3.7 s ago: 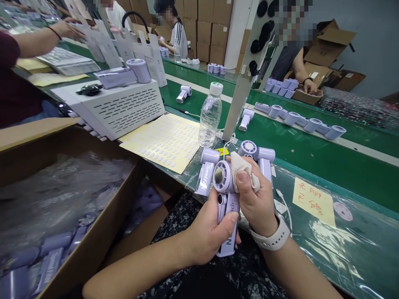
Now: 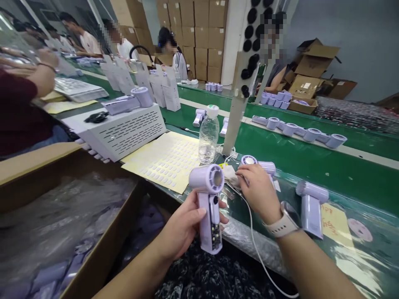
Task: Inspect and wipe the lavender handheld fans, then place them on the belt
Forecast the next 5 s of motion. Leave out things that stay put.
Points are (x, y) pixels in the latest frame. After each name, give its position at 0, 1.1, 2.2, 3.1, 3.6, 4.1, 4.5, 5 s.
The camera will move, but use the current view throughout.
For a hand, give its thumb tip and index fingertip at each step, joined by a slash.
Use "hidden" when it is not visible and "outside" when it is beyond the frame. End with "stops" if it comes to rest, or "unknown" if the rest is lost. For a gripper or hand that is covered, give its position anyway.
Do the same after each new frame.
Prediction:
lavender handheld fan: (209, 206) (242, 222) (215, 207) (217, 214) (208, 208) (209, 205) (205, 196) (204, 196)
white wiping cloth: (231, 176) (259, 204) (269, 188) (235, 197) (247, 183) (229, 182) stops
left hand: (211, 205)/(214, 194) (251, 244)/(241, 210) (207, 193)/(227, 208) (209, 197)/(229, 227) (206, 196)/(227, 203) (198, 196)/(216, 201) (207, 210)/(210, 199) (208, 212)/(209, 206)
right hand: (240, 175)/(236, 177) (268, 200)/(254, 179) (279, 167)/(258, 168) (224, 193)/(228, 200) (239, 165)/(245, 168) (221, 206)/(217, 206) (222, 210)/(217, 196) (222, 212)/(216, 197)

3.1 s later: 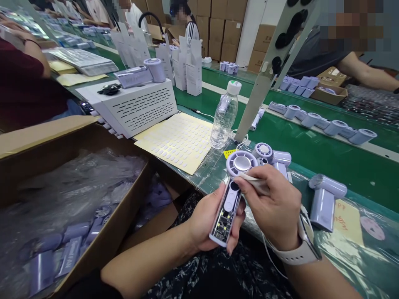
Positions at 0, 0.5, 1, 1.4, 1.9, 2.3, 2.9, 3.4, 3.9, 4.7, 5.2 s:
lavender handheld fan: (231, 197) (222, 190) (225, 188) (222, 177) (220, 177) (224, 179) (223, 181) (228, 186) (236, 200) (236, 197) (180, 187)
white wiping cloth: (254, 182) (264, 170) (247, 166) stops
left hand: (221, 180)/(243, 210) (218, 179)/(241, 187) (212, 178)/(228, 184) (223, 192)/(225, 182) (223, 194)/(222, 188) (228, 194)/(228, 184) (230, 193)/(234, 188) (224, 187)/(229, 178) (231, 182)/(244, 209) (231, 182)/(239, 195) (179, 186)/(186, 183)
right hand: (242, 176)/(246, 184) (258, 150)/(263, 154) (238, 189)/(234, 189) (239, 193)/(235, 179) (238, 195)/(233, 180) (248, 188)/(240, 186) (249, 186)/(242, 194) (248, 193)/(241, 205) (256, 202)/(254, 212) (255, 189)/(251, 195) (221, 198)/(211, 203)

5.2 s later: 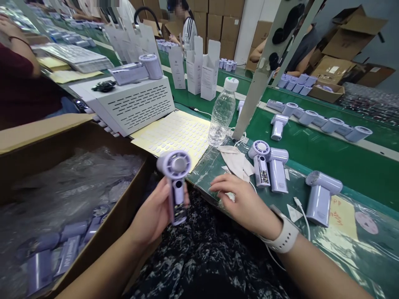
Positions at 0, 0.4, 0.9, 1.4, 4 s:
lavender handheld fan: (176, 185) (177, 189) (208, 182) (201, 181) hidden
white wiping cloth: (236, 161) (229, 160) (212, 204) (202, 200) (228, 149)
left hand: (175, 184)/(182, 182) (176, 184)/(183, 183) (202, 178)/(217, 173) (195, 177)/(208, 174) (223, 173)/(232, 169)
right hand: (217, 196)/(207, 201) (228, 155)/(225, 159) (200, 195)/(217, 190) (196, 192)/(212, 187) unknown

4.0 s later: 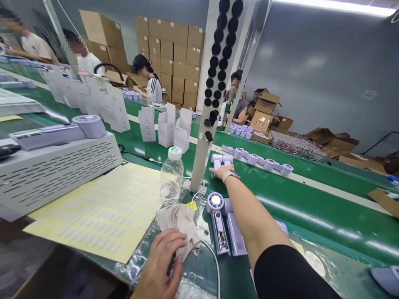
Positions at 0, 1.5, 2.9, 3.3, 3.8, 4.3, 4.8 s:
lavender handheld fan: hidden outside (200, 286) (207, 284) (205, 284) outside outside
white wiping cloth: (180, 224) hidden hidden hidden hidden (195, 277) (195, 277)
white charging cable: (217, 266) outside outside outside outside outside outside
left hand: (179, 255)/(189, 246) outside (119, 295)/(186, 294) outside outside (199, 298)/(202, 258) outside/(239, 298)

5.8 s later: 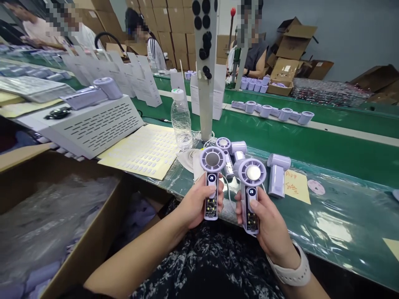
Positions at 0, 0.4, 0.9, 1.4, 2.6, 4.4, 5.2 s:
lavender handheld fan: (212, 182) (217, 186) (215, 187) (221, 198) (233, 199) hidden (230, 222)
lavender handheld fan: (251, 194) (249, 193) (252, 195) (254, 203) (266, 204) hidden (277, 232)
left hand: (220, 191)/(221, 181) (223, 195)/(222, 182) (225, 194)/(221, 186) (217, 195)/(220, 185) (231, 197)/(228, 181) (209, 209)/(182, 143) (224, 213)/(226, 227)
right hand: (250, 199)/(241, 195) (247, 194)/(237, 190) (249, 196)/(242, 194) (263, 194)/(245, 193) (277, 190)/(261, 188) unknown

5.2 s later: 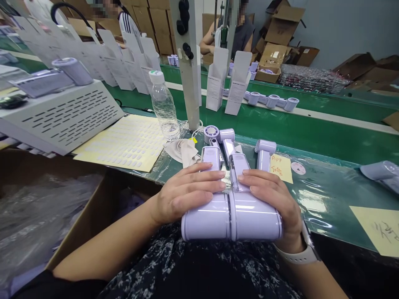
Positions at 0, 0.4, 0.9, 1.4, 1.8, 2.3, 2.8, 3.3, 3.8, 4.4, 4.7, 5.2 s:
lavender handheld fan: (264, 154) (264, 154) (264, 154) (264, 154) (237, 150) (203, 163) (183, 148) (169, 143) (163, 147) (116, 141) (155, 201) (138, 194)
lavender handheld fan: (212, 137) (212, 137) (212, 137) (200, 131) (198, 158) (187, 171) (170, 161) (162, 159) (152, 164) (103, 154) (141, 214) (123, 202)
lavender handheld fan: (208, 199) (197, 201) (262, 167) (379, 177) hidden hidden hidden hidden hidden hidden hidden hidden
lavender handheld fan: (251, 202) (239, 199) (282, 181) outside hidden hidden hidden hidden hidden hidden hidden hidden
white wiping cloth: (183, 151) (183, 151) (183, 151) (183, 151) (183, 151) (183, 151) (183, 151) (183, 151) (183, 151) (183, 151) (173, 152) (176, 144)
white charging cable: (236, 213) (236, 213) (236, 213) (236, 213) (236, 213) (234, 220) (216, 231) (198, 223) (200, 227) (217, 211) stops
left hand: (208, 195)/(210, 207) (208, 203)/(214, 198) (244, 183)/(241, 152) (204, 146)/(194, 130) (193, 159)/(204, 159) (173, 160)/(198, 171) (144, 147)/(186, 163) (133, 154)/(186, 164) (120, 150)/(175, 168) (71, 157)/(141, 158) (117, 210)/(157, 216) (105, 192)/(149, 202)
right hand: (256, 200)/(253, 189) (246, 201)/(257, 172) (265, 193)/(284, 158) (273, 163)/(281, 157) (235, 161)/(237, 153) (241, 166)/(245, 171) (213, 196)/(210, 198) (203, 190)/(202, 208) (201, 191)/(203, 212) (231, 165)/(230, 169) (188, 149)/(187, 149) (192, 130)/(194, 133)

